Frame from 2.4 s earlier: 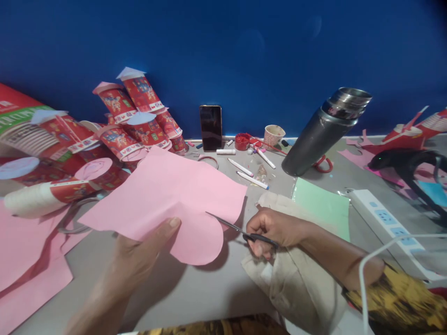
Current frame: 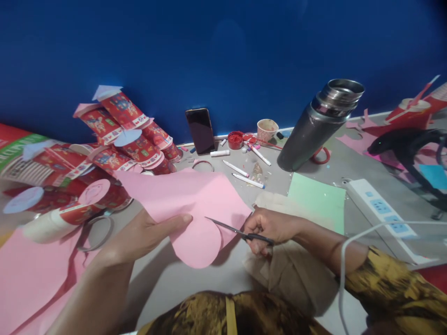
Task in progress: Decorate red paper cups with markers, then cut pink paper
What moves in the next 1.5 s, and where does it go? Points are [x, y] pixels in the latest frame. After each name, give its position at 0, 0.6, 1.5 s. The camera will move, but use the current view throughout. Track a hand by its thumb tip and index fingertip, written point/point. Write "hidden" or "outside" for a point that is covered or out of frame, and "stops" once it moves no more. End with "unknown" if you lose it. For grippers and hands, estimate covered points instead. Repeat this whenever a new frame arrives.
left hand: [192, 216]/[194, 212] [193, 219]/[195, 216] [197, 219]/[196, 225]

